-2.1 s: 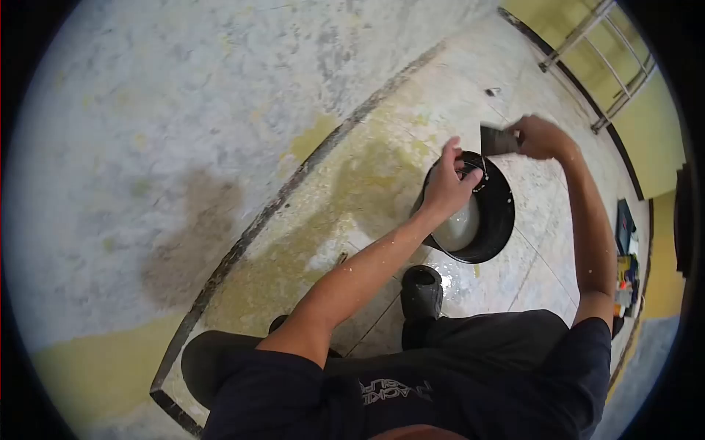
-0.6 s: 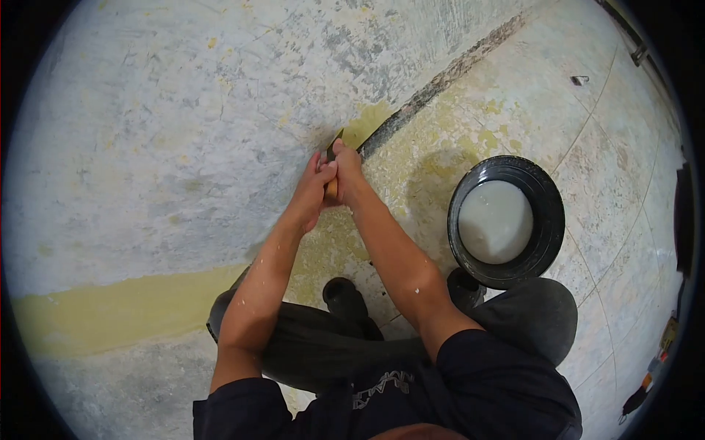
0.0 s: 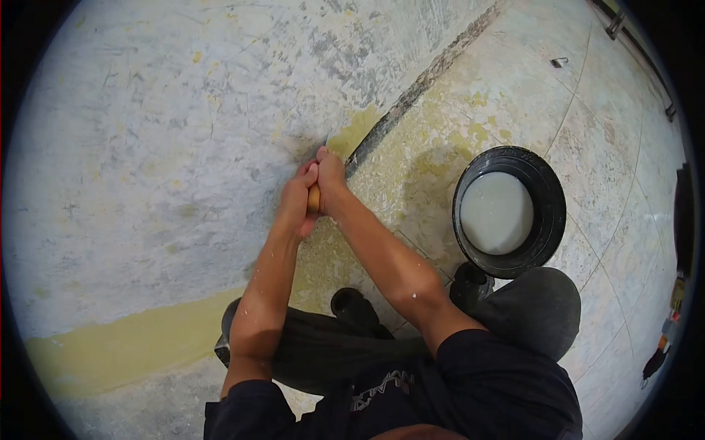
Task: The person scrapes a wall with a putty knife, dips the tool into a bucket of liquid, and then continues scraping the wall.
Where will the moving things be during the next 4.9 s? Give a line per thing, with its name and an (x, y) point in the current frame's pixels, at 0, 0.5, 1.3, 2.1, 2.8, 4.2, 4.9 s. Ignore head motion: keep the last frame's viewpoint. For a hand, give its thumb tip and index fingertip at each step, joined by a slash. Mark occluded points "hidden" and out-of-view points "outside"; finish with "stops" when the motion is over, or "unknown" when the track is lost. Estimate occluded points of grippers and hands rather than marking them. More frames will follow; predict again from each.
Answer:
putty knife with orange handle: (321, 163) (312, 184) (315, 174) (320, 169) (324, 164) (321, 158) (322, 154)
left hand: (312, 164)/(323, 158) (309, 184)/(316, 174) (313, 180)/(319, 170) (314, 177)/(321, 167) (316, 182)/(323, 171) (314, 174)/(323, 164) (317, 168)/(332, 160)
right hand: (319, 151)/(310, 156) (313, 165)/(304, 165) (313, 163)/(308, 158) (320, 158)/(317, 154) (323, 159)/(324, 158) (318, 151)/(316, 148) (320, 149)/(320, 140)

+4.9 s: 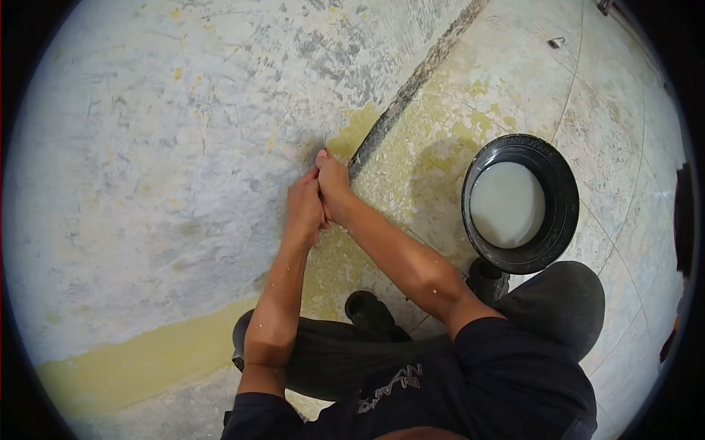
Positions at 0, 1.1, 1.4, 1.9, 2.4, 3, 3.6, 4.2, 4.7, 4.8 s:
putty knife with orange handle: (322, 158) (318, 177) (318, 175) (319, 172) (325, 170) (316, 164) (317, 159) (323, 164) stops
left hand: (316, 173)/(332, 164) (312, 196)/(326, 189) (308, 195)/(322, 189) (314, 193)/(329, 186) (318, 190)/(333, 187) (313, 180)/(328, 171) (315, 180)/(329, 167) (321, 185)/(336, 174) stops
right hand: (320, 153)/(319, 144) (316, 178)/(317, 175) (316, 175)/(318, 174) (316, 172)/(313, 170) (323, 173)/(314, 175) (316, 157)/(309, 160) (316, 154)/(306, 160) (321, 160)/(312, 166) (325, 161)/(315, 163) (325, 159)/(315, 160)

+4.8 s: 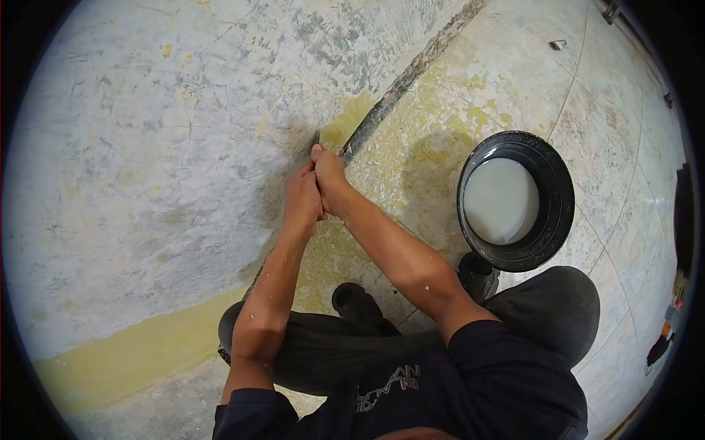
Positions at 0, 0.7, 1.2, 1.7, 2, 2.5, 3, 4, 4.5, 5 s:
putty knife with orange handle: (315, 150) (330, 151) (332, 155) (327, 167) (326, 163) (325, 167) (317, 168) (321, 138) stops
left hand: (315, 169)/(329, 159) (325, 165)/(336, 162) (328, 170)/(340, 169) (324, 184)/(337, 185) (324, 179)/(336, 179) (322, 184)/(330, 177) (312, 185)/(325, 181) (314, 162)/(325, 150) (317, 156)/(331, 146) (317, 156)/(330, 146)
right hand: (316, 146)/(306, 148) (327, 152)/(317, 158) (331, 158)/(328, 157) (327, 170)/(324, 168) (326, 164)/(323, 165) (328, 165)/(321, 167) (319, 168)/(307, 176) (318, 135)/(309, 144) (320, 131)/(308, 140) (315, 133)/(306, 138)

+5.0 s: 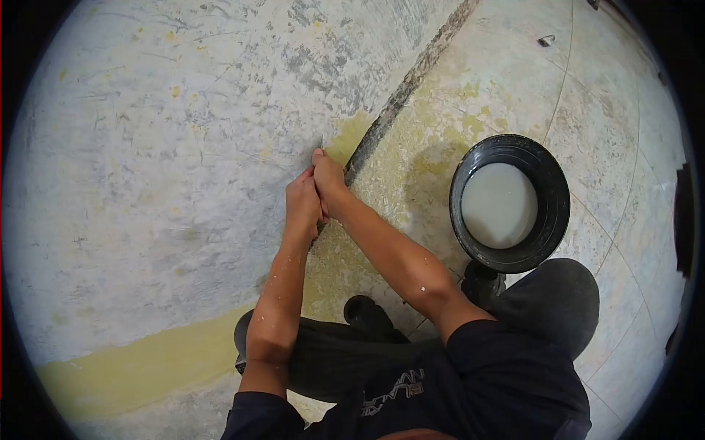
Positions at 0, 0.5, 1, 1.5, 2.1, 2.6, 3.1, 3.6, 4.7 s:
putty knife with orange handle: (319, 155) (327, 151) (324, 161) (322, 169) (321, 168) (323, 170) (321, 174) (325, 172) (323, 164)
left hand: (315, 176)/(328, 166) (313, 170)/(327, 164) (321, 177)/(333, 174) (321, 189)/(331, 183) (319, 186)/(328, 180) (324, 187)/(334, 181) (320, 197)/(325, 189) (322, 192)/(330, 184) (322, 178)/(334, 174)
right hand: (315, 154)/(308, 159) (324, 145)/(317, 150) (324, 158)/(315, 165) (323, 171)/(315, 179) (319, 170)/(312, 176) (326, 171)/(318, 176) (321, 176)/(321, 175) (325, 170)/(324, 169) (323, 160)/(314, 172)

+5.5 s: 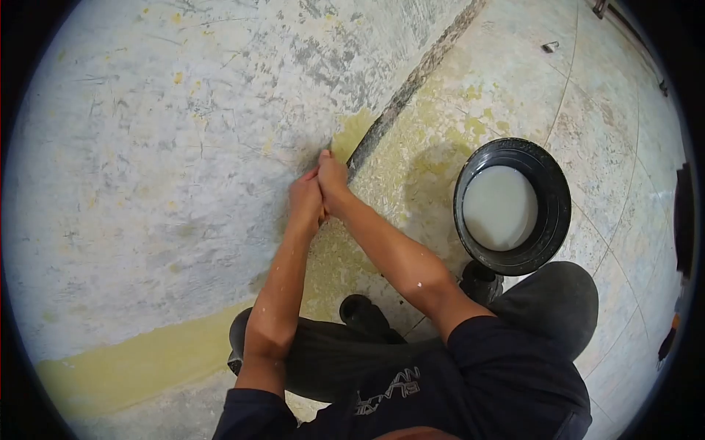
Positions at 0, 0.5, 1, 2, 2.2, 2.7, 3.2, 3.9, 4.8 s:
putty knife with orange handle: (326, 156) (327, 162) (327, 155) (330, 157) (331, 154) (333, 153) (337, 143) (337, 136) (347, 130)
left hand: (315, 176)/(328, 173) (329, 186)/(336, 177) (325, 179)/(334, 169) (330, 177)/(332, 169) (328, 172)/(332, 166) (329, 171)/(333, 166) (336, 156)/(339, 152) (339, 145)/(343, 140) (347, 138)/(356, 143)
right hand: (323, 156)/(315, 161) (327, 164)/(330, 161) (328, 158)/(331, 152) (330, 165)/(335, 155) (328, 163)/(334, 153) (329, 165)/(335, 154) (334, 148)/(337, 141) (332, 136)/(337, 128) (341, 134)/(346, 124)

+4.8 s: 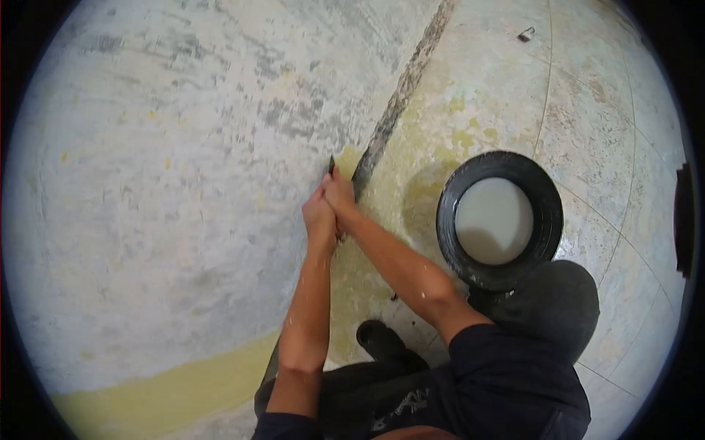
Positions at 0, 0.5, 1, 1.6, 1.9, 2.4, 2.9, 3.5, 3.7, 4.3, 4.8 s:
putty knife with orange handle: (331, 173) (336, 186) (343, 172) (347, 174) (345, 171) (357, 161) (359, 164) (324, 191) (323, 189) (334, 175) (330, 180)
left hand: (329, 183)/(340, 185) (337, 191)/(344, 191) (345, 183)/(351, 186) (349, 182)/(353, 181) (347, 178)/(354, 176) (354, 166)/(363, 168) (358, 166)/(366, 169) (325, 209)/(330, 202) (324, 203)/(331, 198) (327, 189)/(336, 187) (326, 196)/(332, 191)
right hand: (326, 178)/(331, 166) (332, 187)/(334, 181) (340, 174)/(339, 172) (342, 180)/(337, 177) (343, 174)/(340, 170) (355, 165)/(355, 159) (357, 166)/(361, 160) (323, 194)/(327, 182) (324, 192)/(327, 182) (329, 180)/(335, 172) (327, 186)/(333, 175)

